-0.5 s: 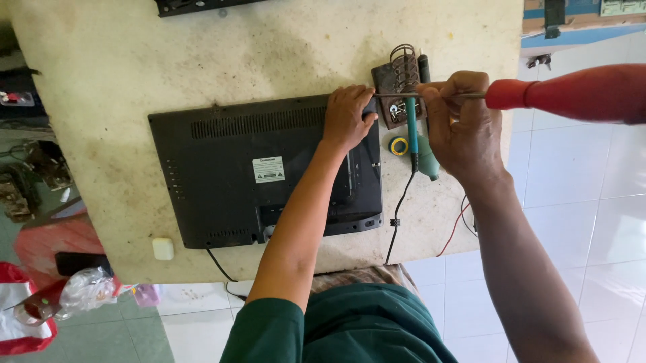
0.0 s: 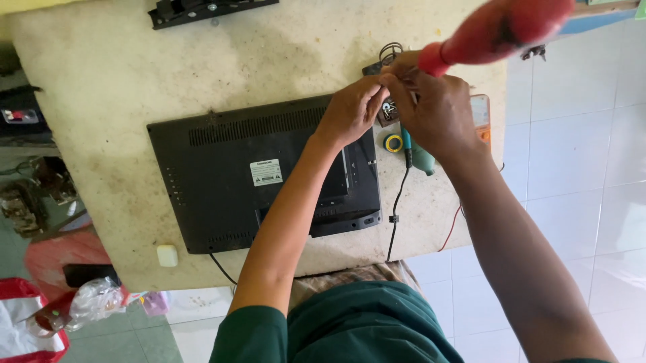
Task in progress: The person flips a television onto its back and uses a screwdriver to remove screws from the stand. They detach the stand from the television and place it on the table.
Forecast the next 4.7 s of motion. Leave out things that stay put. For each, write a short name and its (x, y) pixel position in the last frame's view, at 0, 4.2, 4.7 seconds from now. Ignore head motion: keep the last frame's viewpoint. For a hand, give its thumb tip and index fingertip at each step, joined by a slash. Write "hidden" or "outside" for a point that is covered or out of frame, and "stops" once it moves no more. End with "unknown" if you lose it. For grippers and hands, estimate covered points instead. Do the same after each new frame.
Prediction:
long red-handled screwdriver: (436, 57) (454, 51) (425, 49)
left hand: (384, 93)/(389, 83) (473, 59)/(449, 49) (445, 64)/(434, 34)
right hand: (390, 79)/(390, 75) outside/(509, 62) unknown

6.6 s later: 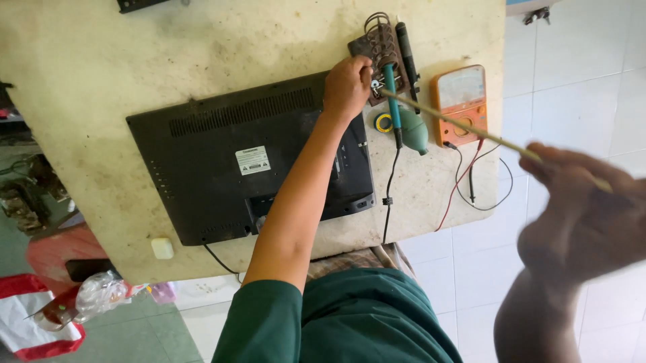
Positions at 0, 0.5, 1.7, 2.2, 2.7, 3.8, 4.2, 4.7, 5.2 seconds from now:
long red-handled screwdriver: (520, 150) (575, 286) (502, 333) (487, 320) (469, 298) (400, 253) (377, 238) (378, 241) (384, 244)
left hand: (368, 65)/(370, 68) (328, 168)/(326, 154) (308, 219)/(307, 201) (308, 219)/(307, 201) (354, 242)/(360, 219) outside outside outside outside
right hand: (573, 154)/(552, 155) (507, 243)/(523, 256) (443, 281)/(454, 291) (431, 274)/(441, 283) (415, 262)/(424, 263) (393, 232)/(400, 229) (398, 234)/(403, 231) (406, 233)/(410, 230) (413, 228)/(416, 227)

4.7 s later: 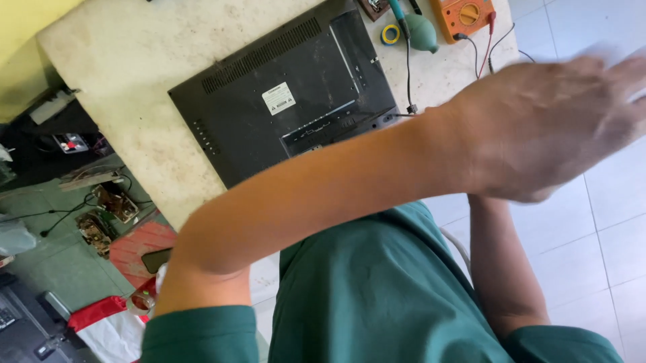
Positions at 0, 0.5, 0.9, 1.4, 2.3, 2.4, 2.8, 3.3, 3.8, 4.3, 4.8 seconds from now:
left hand: (598, 114)/(591, 133) (590, 130)/(584, 146) (572, 110)/(574, 142) (572, 140)/(573, 160) (572, 112)/(568, 136) (567, 121)/(566, 144) (543, 132)/(546, 153) (538, 129)/(544, 149) (543, 125)/(549, 140) (568, 128)/(551, 143) (543, 134)/(546, 155)
right hand: (436, 127)/(439, 123) (441, 120)/(444, 117) (448, 111)/(450, 109) (448, 113)/(449, 113) (443, 106)/(442, 107) (445, 106)/(443, 108) (452, 101)/(450, 104) (458, 102)/(455, 104) (457, 98)/(456, 102) (457, 93)/(456, 97) (459, 89)/(458, 94)

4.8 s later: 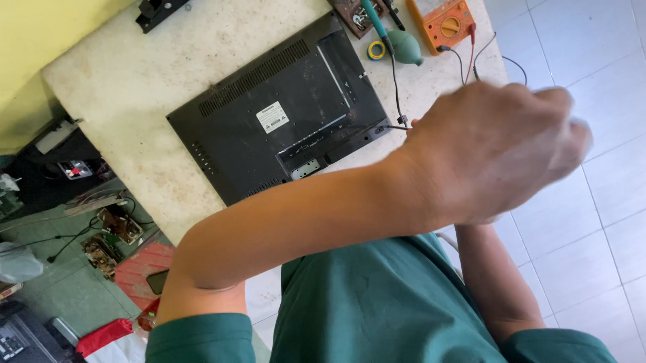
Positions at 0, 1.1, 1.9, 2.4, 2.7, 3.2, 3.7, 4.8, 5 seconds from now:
long red-handled screwdriver: (401, 128) (403, 127) (404, 125) (485, 141) (471, 143) (475, 141) (495, 131) (478, 147) (502, 154)
left hand: (518, 140)/(522, 159) (540, 154)/(530, 160) (527, 135)/(568, 153) (403, 103)/(398, 106) (390, 143)/(390, 133) (394, 137)/(396, 131) (398, 137)/(402, 135) (386, 134)/(388, 139) (390, 130)/(388, 136)
right hand: (442, 98)/(442, 103) (437, 99)/(441, 104) (454, 107)/(463, 112) (430, 137)/(430, 109) (422, 139)/(423, 119) (430, 140)/(429, 127) (439, 143)/(451, 106) (518, 179)/(491, 155) (552, 169)/(501, 171)

